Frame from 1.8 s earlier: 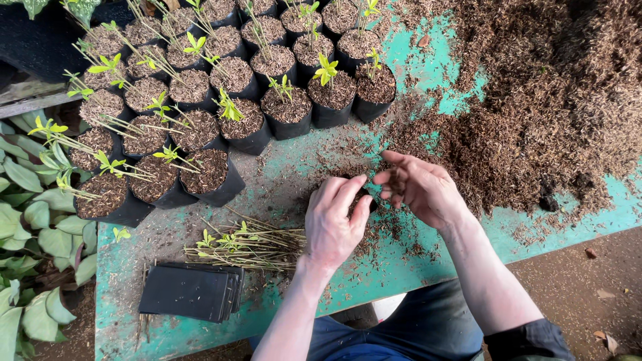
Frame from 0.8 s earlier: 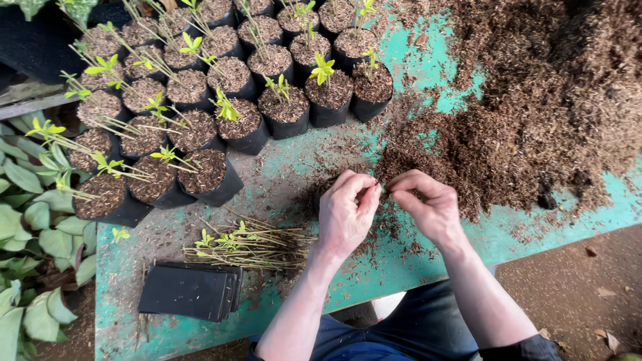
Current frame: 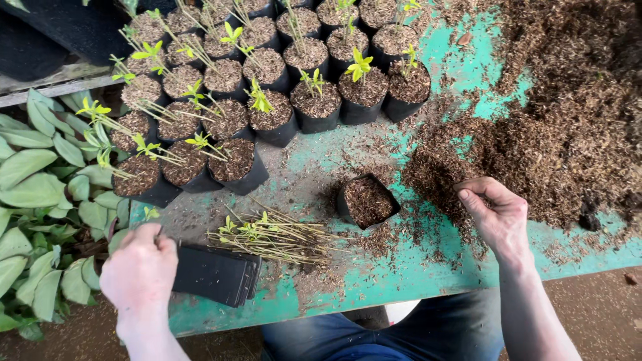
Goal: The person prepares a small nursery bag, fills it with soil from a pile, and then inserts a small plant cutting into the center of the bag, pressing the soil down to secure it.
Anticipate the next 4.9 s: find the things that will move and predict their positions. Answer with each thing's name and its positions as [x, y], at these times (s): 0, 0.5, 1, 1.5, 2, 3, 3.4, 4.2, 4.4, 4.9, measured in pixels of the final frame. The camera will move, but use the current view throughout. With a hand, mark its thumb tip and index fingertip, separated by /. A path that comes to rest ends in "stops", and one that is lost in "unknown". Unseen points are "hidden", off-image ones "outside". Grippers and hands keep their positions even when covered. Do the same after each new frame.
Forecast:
left hand: [158, 237]/[159, 228] [254, 211]/[245, 200] [351, 205]/[345, 192] [350, 200]/[348, 185] [350, 199]/[346, 180] [343, 199]/[350, 173] [342, 202]/[349, 185] [365, 175]/[363, 172] [361, 172]/[368, 175] [356, 175]/[365, 172]
right hand: [460, 192]/[459, 189] [424, 179]/[432, 153] [433, 162]/[433, 157] [356, 183]/[359, 173] [402, 172]/[376, 163] [367, 244]/[348, 202] [356, 232]/[349, 206] [381, 230]/[366, 202] [372, 231]/[356, 195] [361, 223]/[359, 204]

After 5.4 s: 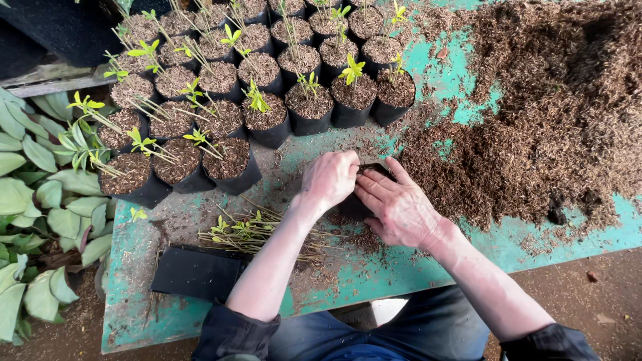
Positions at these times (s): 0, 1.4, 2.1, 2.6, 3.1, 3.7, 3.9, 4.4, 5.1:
left hand: [352, 167]/[356, 173] [361, 166]/[364, 169] [364, 173]/[362, 176] [350, 172]/[348, 161] [356, 165]/[361, 170] [356, 169]/[358, 174] [359, 169]/[362, 172] [354, 170]/[354, 170] [339, 178]/[341, 178]
right hand: [366, 222]/[355, 189] [369, 227]/[358, 191] [361, 225]/[353, 194] [371, 215]/[367, 213] [377, 228]/[356, 187] [382, 230]/[355, 189] [382, 227]/[355, 186] [376, 224]/[353, 189] [385, 197]/[379, 192]

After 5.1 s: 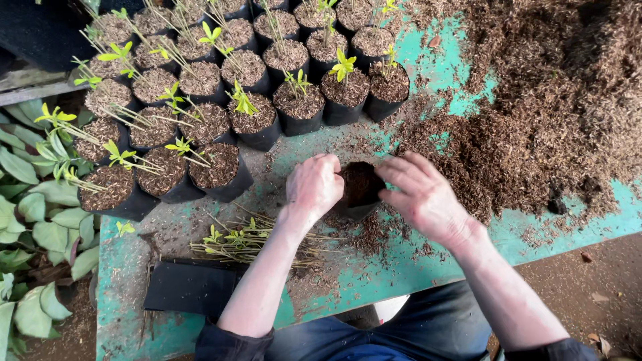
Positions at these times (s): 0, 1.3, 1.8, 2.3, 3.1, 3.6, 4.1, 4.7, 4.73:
open black nursery bag: [358, 188] [359, 190] [368, 181] [369, 185] stops
left hand: [335, 179]/[337, 177] [349, 170]/[353, 166] [353, 164]/[360, 162] [354, 161]/[358, 161] [351, 168]/[358, 151] [365, 216]/[346, 160] [345, 203]/[323, 167] [371, 222]/[344, 171] [370, 222]/[343, 169]
right hand: [384, 197]/[378, 192] [381, 209]/[373, 205] [401, 208]/[380, 196] [386, 198]/[368, 188] [385, 204]/[366, 200] [412, 184]/[431, 147] [400, 170]/[401, 158] [394, 184]/[399, 165] [397, 182]/[402, 167]

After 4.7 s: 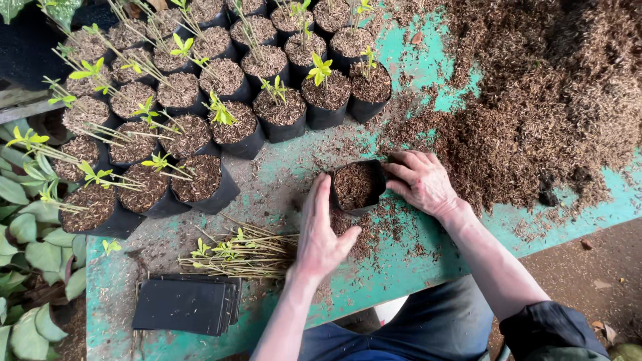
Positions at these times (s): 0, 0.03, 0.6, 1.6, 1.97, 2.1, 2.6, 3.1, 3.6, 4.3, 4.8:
left hand: [357, 227]/[327, 177] [357, 227]/[326, 176] [368, 230]/[331, 176] [374, 239]/[337, 179] [371, 236]/[335, 179] [369, 234]/[332, 179] [373, 237]/[342, 183] [372, 235]/[345, 186] [372, 236]/[344, 186] [373, 237]/[349, 187] [375, 240]/[348, 186]
right hand: [382, 186]/[385, 167] [384, 184]/[388, 168] [417, 146]/[413, 152] [365, 131]/[353, 138] [377, 159]/[370, 155] [393, 181]/[369, 179] [367, 187]/[349, 190] [481, 174]/[498, 152] [417, 191]/[426, 167] [444, 127]/[435, 146] [379, 130]/[361, 151]

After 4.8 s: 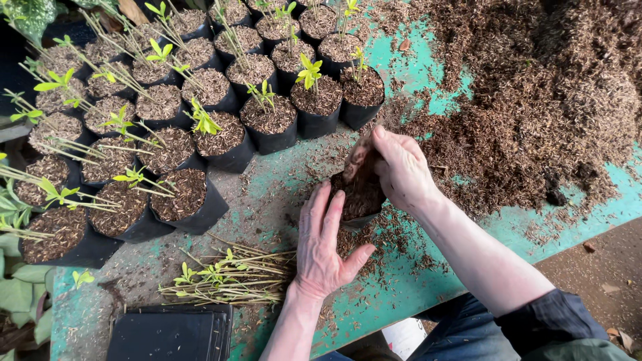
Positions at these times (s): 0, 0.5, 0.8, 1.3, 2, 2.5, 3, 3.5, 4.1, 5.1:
left hand: [375, 250]/[342, 191] [377, 249]/[351, 195] [375, 248]/[347, 194] [377, 249]/[357, 198] [372, 243]/[345, 191] [371, 242]/[344, 192] [371, 243]/[342, 192] [371, 243]/[342, 191] [374, 242]/[349, 193] [371, 240]/[339, 190]
right hand: [372, 128]/[355, 152] [368, 219]/[359, 187] [365, 218]/[358, 177] [376, 219]/[363, 183] [429, 190]/[431, 177] [432, 186]/[430, 185] [433, 197]/[426, 189] [388, 183]/[377, 170] [379, 186]/[377, 184] [358, 202]/[361, 199]

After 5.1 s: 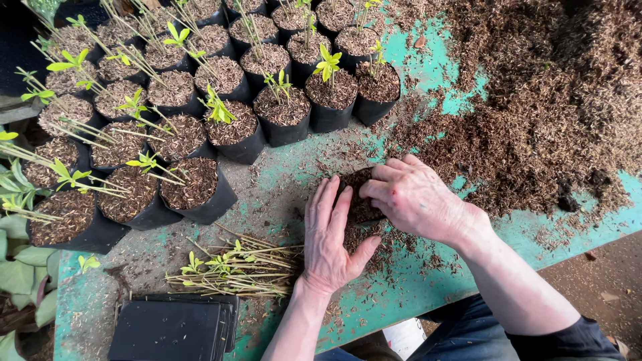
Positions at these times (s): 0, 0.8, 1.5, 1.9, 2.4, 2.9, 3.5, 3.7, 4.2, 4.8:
left hand: [381, 240]/[351, 187] [363, 220]/[358, 207] [364, 219]/[367, 202] [370, 219]/[369, 202] stops
right hand: [369, 201]/[372, 198] [379, 207]/[377, 212] [389, 206]/[371, 211] [378, 186]/[376, 184] [381, 185]/[371, 183] [382, 192]/[369, 189] [377, 195]/[369, 193] [377, 193]/[367, 188] [376, 191]/[371, 187] [379, 194]/[371, 191]

